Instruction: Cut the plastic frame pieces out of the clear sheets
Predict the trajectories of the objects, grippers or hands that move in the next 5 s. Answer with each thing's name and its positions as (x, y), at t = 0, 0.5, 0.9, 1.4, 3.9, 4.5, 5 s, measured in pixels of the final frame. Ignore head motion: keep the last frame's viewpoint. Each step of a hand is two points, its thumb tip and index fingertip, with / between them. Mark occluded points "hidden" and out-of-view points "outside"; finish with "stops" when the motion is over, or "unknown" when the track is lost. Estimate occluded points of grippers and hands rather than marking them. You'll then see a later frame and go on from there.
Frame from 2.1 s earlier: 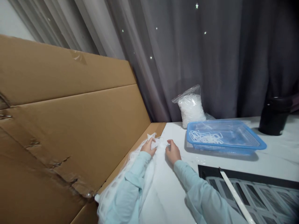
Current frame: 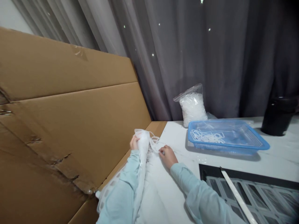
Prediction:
right hand: (157, 149)/(158, 149) (157, 146)/(158, 147) (153, 151)/(155, 152) (168, 140)/(169, 139) unknown

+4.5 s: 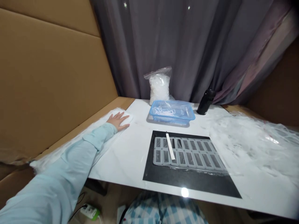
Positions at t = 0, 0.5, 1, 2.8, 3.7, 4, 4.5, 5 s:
long white craft knife: (170, 146) (170, 146) (170, 146) hidden (183, 146) (183, 147) (180, 148) (182, 149)
clear sheet with grid of plastic frames: (187, 153) (187, 153) (187, 153) (176, 152) (171, 146) stops
left hand: (128, 125)/(127, 116) (162, 205)/(165, 159) (165, 172)/(166, 161) (166, 179)/(168, 163) (166, 173)/(165, 163) (168, 174)/(165, 163) (168, 176)/(166, 164) (168, 177)/(166, 164)

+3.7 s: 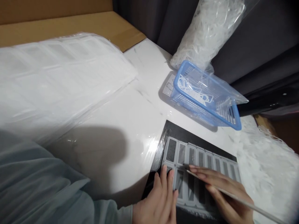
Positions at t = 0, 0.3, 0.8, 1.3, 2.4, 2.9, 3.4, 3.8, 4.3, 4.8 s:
long white craft knife: (231, 196) (229, 194) (224, 198) (225, 197) (270, 175) (237, 182) (244, 184) (242, 200) (228, 206) (238, 188)
left hand: (172, 208)/(175, 193) (173, 207)/(175, 192) (171, 206)/(175, 192) (169, 206)/(175, 192) outside/(174, 192) (167, 213)/(174, 195) (168, 212)/(174, 195) (168, 212)/(174, 195) (167, 215)/(173, 195) (166, 216)/(173, 196)
right hand: (205, 183)/(197, 176) (204, 183)/(195, 175) (205, 187)/(195, 178) (206, 186)/(196, 178) (238, 160)/(235, 152) (213, 175)/(206, 169) (218, 177)/(211, 174) (213, 184)/(205, 179) (212, 180)/(204, 169) (209, 179)/(206, 174)

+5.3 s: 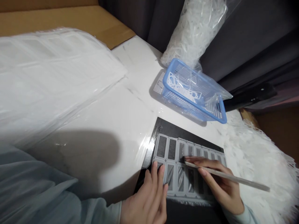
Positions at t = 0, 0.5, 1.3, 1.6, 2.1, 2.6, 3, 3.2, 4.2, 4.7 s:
long white craft knife: (224, 175) (226, 181) (265, 168) (240, 173) (233, 178) (225, 203) (255, 199) (274, 188) (238, 186) (238, 202)
left hand: (159, 207)/(164, 189) (159, 207)/(165, 189) (158, 206)/(165, 189) (169, 209)/(169, 197) (164, 223)/(182, 188) (167, 223)/(182, 190) outside/(182, 192) outside/(182, 191) (168, 200)/(172, 192) (164, 198)/(168, 195)
right hand: (199, 170)/(194, 164) (201, 173)/(194, 166) (234, 150)/(233, 143) (220, 166)/(212, 160) (210, 172)/(201, 167) (201, 180)/(197, 169) (223, 165)/(220, 151) (244, 162)/(245, 151) (212, 175)/(205, 170) (210, 180)/(202, 168)

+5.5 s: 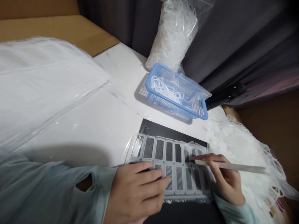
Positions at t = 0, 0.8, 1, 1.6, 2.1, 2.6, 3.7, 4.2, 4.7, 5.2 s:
long white craft knife: (228, 166) (225, 186) (225, 191) (246, 166) (236, 168) (228, 168) (234, 177) (252, 172) (232, 169) (232, 183)
left hand: (155, 207)/(165, 195) (150, 215)/(171, 192) (152, 216)/(172, 192) (154, 216)/(171, 192) (154, 213)/(168, 193) (153, 212)/(167, 193) (156, 204)/(165, 194) (155, 201)/(162, 195) (148, 205)/(148, 200) (150, 213)/(151, 205)
right hand: (211, 162)/(204, 162) (201, 173)/(193, 167) (200, 172)/(193, 162) (224, 154)/(222, 147) (220, 161)/(212, 161) (212, 164)/(204, 163) (215, 162)/(210, 152) (236, 160)/(230, 155) (214, 164)/(204, 163) (209, 171)/(200, 163)

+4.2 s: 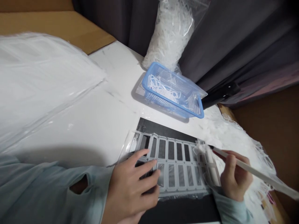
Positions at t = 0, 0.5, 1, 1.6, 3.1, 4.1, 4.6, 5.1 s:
long white craft knife: (245, 167) (227, 165) (227, 178) (253, 173) (223, 178) (248, 170) (225, 169) (229, 172)
left hand: (152, 199)/(159, 193) (145, 203)/(146, 199) (147, 211)/(148, 203) (148, 213)/(149, 203) (147, 203)/(160, 184) (140, 202)/(154, 192) (135, 202)/(149, 196) (136, 203)/(149, 196)
right hand: (231, 157)/(225, 152) (209, 161)/(201, 160) (205, 168)/(197, 161) (235, 154)/(230, 148) (204, 169)/(195, 159) (229, 157)/(222, 150) (208, 164)/(200, 161) (208, 166)/(200, 162)

